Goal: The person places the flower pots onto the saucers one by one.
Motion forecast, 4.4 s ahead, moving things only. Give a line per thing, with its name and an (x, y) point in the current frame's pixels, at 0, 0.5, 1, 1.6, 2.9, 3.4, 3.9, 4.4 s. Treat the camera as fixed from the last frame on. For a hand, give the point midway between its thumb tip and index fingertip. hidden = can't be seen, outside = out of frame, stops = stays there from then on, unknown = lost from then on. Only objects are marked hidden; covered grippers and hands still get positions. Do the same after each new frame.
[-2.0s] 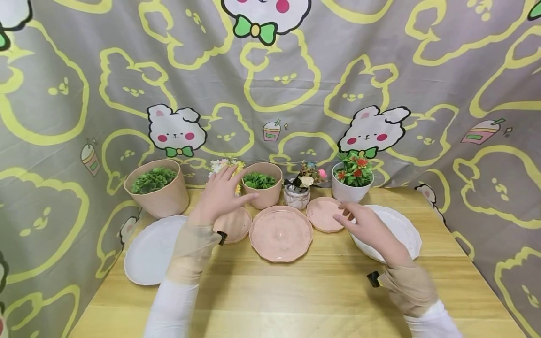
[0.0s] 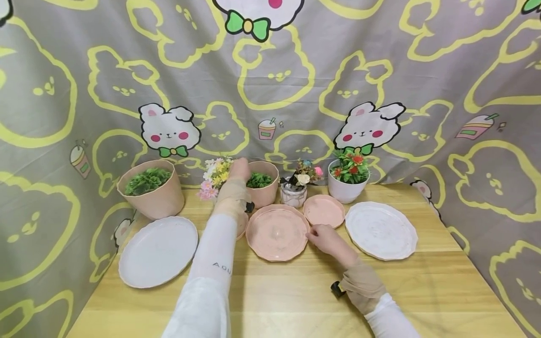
medium pink pot with green plant: (260, 184) (262, 184) (262, 183) (262, 179) (268, 210) (275, 217) stops
left hand: (248, 169) (247, 168) (247, 166) (243, 164) (254, 192) (260, 197) (260, 197) (261, 192)

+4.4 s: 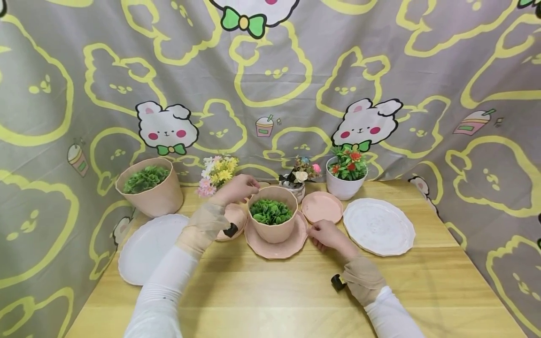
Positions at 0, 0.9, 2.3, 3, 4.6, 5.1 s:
small marbled pot with mixed roses: (294, 186) (294, 186) (294, 186) (307, 181) hidden hidden
left hand: (259, 190) (275, 179) (301, 176) (307, 188) unknown
right hand: (312, 237) (331, 229) stops

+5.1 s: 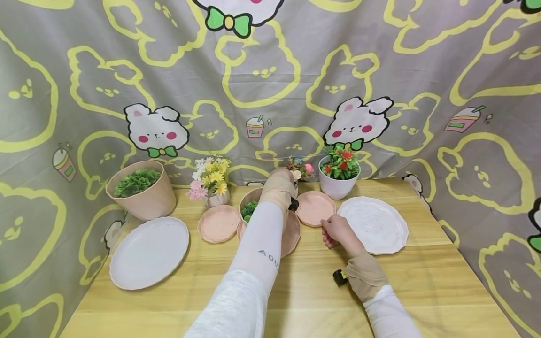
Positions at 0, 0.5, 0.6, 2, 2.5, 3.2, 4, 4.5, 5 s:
small marbled pot with mixed roses: hidden hidden (298, 179) (314, 194) (317, 197) (319, 202) (315, 204) stops

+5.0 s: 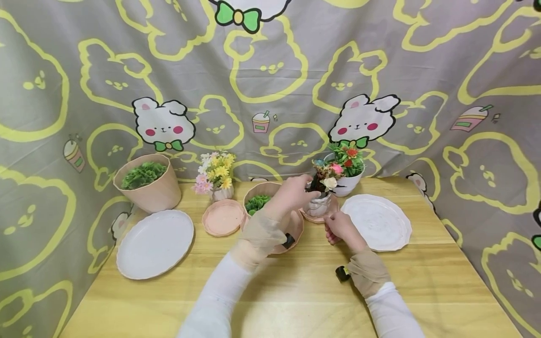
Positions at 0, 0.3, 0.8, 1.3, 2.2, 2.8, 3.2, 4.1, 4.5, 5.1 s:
left hand: (318, 186) (317, 188) (320, 192) (332, 207) (350, 229) stops
right hand: (327, 226) (327, 225) (341, 215) (371, 203) (385, 196) (380, 190) (376, 170) (365, 170) (366, 171) (381, 166)

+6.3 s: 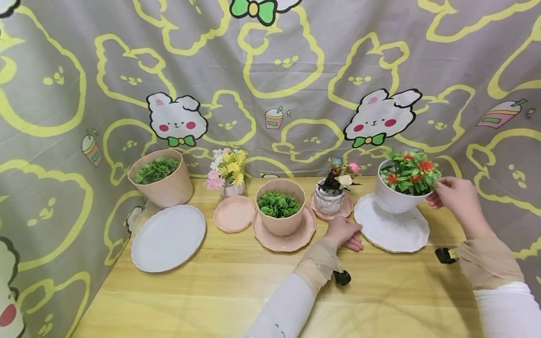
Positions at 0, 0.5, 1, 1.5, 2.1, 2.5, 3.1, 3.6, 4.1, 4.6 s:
white pot with red flowers: (405, 185) (405, 200) (402, 204) stops
left hand: (364, 232) (363, 232) (363, 232) (363, 232) (365, 223) (346, 205) (283, 193) (249, 188) (218, 186) (202, 186)
right hand: (435, 182) (437, 200) (432, 205) (436, 202) (451, 198) (459, 192) (451, 181) (425, 177) (399, 174) (358, 175)

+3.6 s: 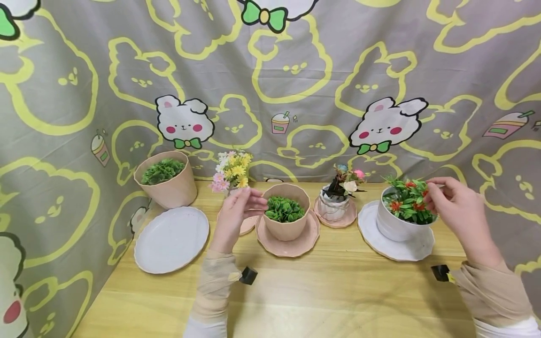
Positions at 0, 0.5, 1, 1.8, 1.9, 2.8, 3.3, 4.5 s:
left hand: (255, 191) (225, 188) (208, 188) (194, 191) (193, 191) (205, 201) (215, 210) (220, 215)
right hand: (432, 185) (405, 181) (365, 181) (299, 193) (291, 195) (251, 226) (251, 232) (251, 238)

